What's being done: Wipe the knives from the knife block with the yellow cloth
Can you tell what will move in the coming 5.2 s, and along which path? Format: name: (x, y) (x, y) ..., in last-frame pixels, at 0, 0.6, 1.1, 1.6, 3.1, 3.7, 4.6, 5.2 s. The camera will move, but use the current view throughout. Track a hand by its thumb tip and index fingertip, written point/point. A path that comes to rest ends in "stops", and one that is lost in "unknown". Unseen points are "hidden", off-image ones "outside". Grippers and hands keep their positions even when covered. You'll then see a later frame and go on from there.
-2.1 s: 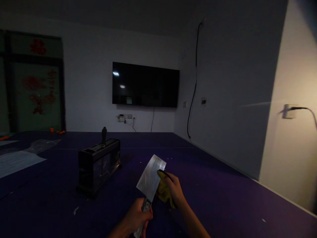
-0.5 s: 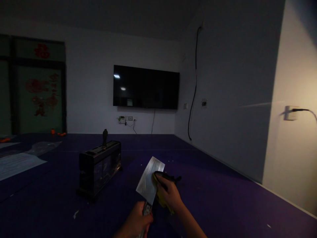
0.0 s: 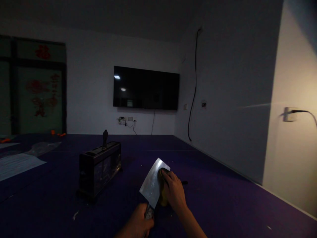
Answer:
steel cleaver: (152, 190) (151, 191) (149, 186) hidden (154, 192) (152, 192) (158, 195) (151, 191)
yellow cloth with dark backing: (163, 190) (160, 191) (157, 190) (159, 190) (161, 187) (159, 186) (171, 195) (155, 193)
left hand: (152, 223)/(153, 217) (152, 223)/(152, 214) (157, 217)/(154, 220) unknown
right hand: (166, 182)/(161, 172) (162, 189)/(156, 176) (152, 206)/(145, 202) (151, 210)/(144, 209) (164, 183)/(161, 173) (160, 186)/(155, 177) (171, 175)/(170, 168) (158, 186)/(150, 182)

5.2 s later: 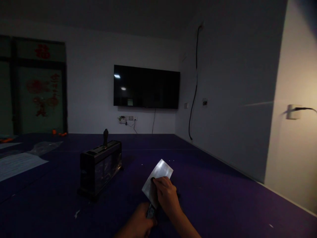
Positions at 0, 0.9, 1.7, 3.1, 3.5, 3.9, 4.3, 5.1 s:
steel cleaver: (152, 190) (151, 183) (154, 192) (160, 195) (162, 196) (162, 194) (156, 191) (141, 180)
yellow cloth with dark backing: (156, 192) (167, 189) hidden (171, 195) (179, 196) (179, 196) (173, 196) (172, 197)
left hand: (155, 224)/(155, 215) (158, 218)/(159, 211) (159, 223)/(157, 216) (157, 229)/(158, 218) (156, 230)/(159, 226) (155, 228)/(156, 221) (157, 222)/(155, 215) (145, 193)/(140, 196)
right hand: (159, 185)/(150, 180) (147, 197)/(140, 198) (157, 184)/(149, 182) (170, 176)/(165, 171) (180, 171)/(177, 167) (180, 172)/(176, 168) (177, 174)/(174, 170) (175, 174)/(171, 171)

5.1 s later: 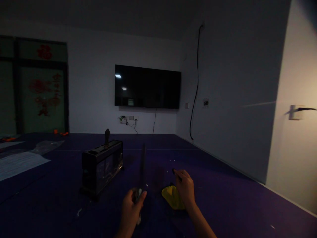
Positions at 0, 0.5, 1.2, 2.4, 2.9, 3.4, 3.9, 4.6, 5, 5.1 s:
steel cleaver: (142, 180) (141, 180) (149, 184) (150, 184) (146, 184) (144, 184) (149, 186) (152, 187) stops
yellow cloth with dark backing: (173, 196) (173, 196) (169, 198) (163, 191) (156, 184) (175, 191) (157, 184) (168, 198) stops
left hand: (146, 192)/(141, 195) (145, 191)/(139, 195) (151, 196)/(148, 199) (152, 200)/(148, 203) (149, 196)/(147, 200) (148, 195)/(146, 199) (151, 198)/(148, 201) (152, 204)/(149, 202) stops
right hand: (176, 174)/(172, 171) (175, 174)/(171, 172) (169, 178)/(162, 173) (165, 182)/(157, 175) (160, 186)/(150, 183) (155, 190)/(149, 192) (160, 184)/(154, 185) (165, 179)/(159, 178) stops

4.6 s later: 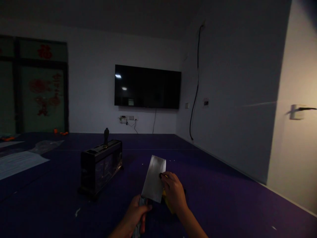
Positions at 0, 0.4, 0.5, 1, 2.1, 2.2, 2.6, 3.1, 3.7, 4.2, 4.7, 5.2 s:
steel cleaver: (151, 187) (151, 186) (151, 187) (150, 185) (147, 185) (149, 186) (148, 186) (145, 183) (146, 184) (151, 188) (154, 190) (157, 193)
yellow cloth with dark backing: (167, 199) (166, 199) (165, 200) (158, 181) (155, 186) (158, 182) (156, 184) (177, 193) (178, 194) (164, 194) (170, 197) (174, 196)
left hand: (151, 204)/(148, 203) (149, 205)/(148, 203) (149, 205)/(148, 203) (150, 203)/(147, 202) (149, 199)/(146, 200) (150, 200)/(147, 201) (149, 199)/(147, 201) (146, 198)/(145, 200) (147, 199)/(146, 199) (150, 204)/(147, 204) (151, 209)/(148, 204) (153, 213)/(150, 206)
right hand: (164, 179)/(158, 178) (163, 181)/(157, 179) (163, 181)/(157, 179) (161, 183)/(154, 181) (158, 186)/(152, 186) (161, 184)/(154, 183) (158, 185)/(152, 184) (156, 191)/(149, 192) (156, 189)/(150, 190) (163, 181)/(157, 181) (169, 177)/(165, 176) (175, 175)/(171, 172)

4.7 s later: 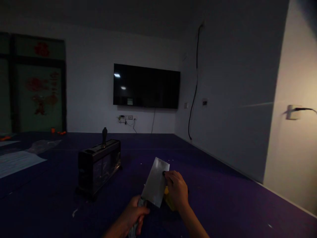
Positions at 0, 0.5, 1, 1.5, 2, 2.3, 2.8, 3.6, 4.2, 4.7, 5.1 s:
steel cleaver: (152, 190) (155, 193) (156, 194) (156, 195) (155, 194) (153, 192) (146, 186) stops
yellow cloth with dark backing: (168, 196) (172, 196) (174, 197) (175, 197) (172, 197) (169, 200) (176, 192) stops
left hand: (149, 209)/(147, 204) (151, 213)/(148, 206) (150, 216)/(148, 208) (151, 218)/(150, 208) (150, 216)/(149, 206) (148, 214)/(148, 205) (147, 205)/(146, 203) (144, 203)/(145, 202) (146, 206)/(146, 203) (146, 203)/(145, 202) (148, 203)/(146, 202)
right hand: (167, 177)/(163, 175) (173, 174)/(169, 172) (177, 174)/(172, 171) (177, 174)/(173, 171) (172, 176)/(167, 173) (165, 178)/(160, 177) (154, 188)/(148, 189) (150, 195)/(144, 196) (153, 190)/(147, 191) (150, 194)/(144, 196) (151, 193)/(145, 195)

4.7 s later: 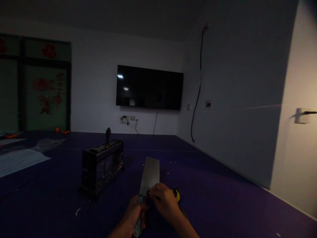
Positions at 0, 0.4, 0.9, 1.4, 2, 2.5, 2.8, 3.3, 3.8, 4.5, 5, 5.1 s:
steel cleaver: (148, 185) (149, 186) (155, 193) (158, 197) (159, 200) (157, 198) (156, 196) (159, 201) (159, 201) (160, 202) (162, 206) (162, 206)
yellow cloth with dark backing: (177, 195) (178, 196) (169, 200) (174, 205) (176, 203) (174, 207) (173, 210) (176, 207) (176, 206) (175, 209) (180, 206) (180, 205)
left hand: (148, 205)/(148, 203) (150, 205)/(149, 204) (150, 215)/(149, 208) (152, 219)/(151, 209) (150, 223)/(151, 212) (148, 222)/(151, 208) (150, 220)/(152, 207) (150, 225)/(152, 212) (150, 226)/(152, 213) (151, 226)/(153, 215) (151, 230)/(153, 217) (150, 230)/(153, 217)
right hand: (153, 196)/(147, 197) (154, 195)/(148, 196) (165, 184)/(159, 184) (173, 179)/(168, 177) (177, 177)/(173, 175) (168, 181)/(163, 181) (165, 184)/(159, 185) (173, 178)/(169, 178) (172, 180)/(167, 179) (169, 180)/(165, 179) (177, 177)/(173, 175) (177, 177)/(173, 175)

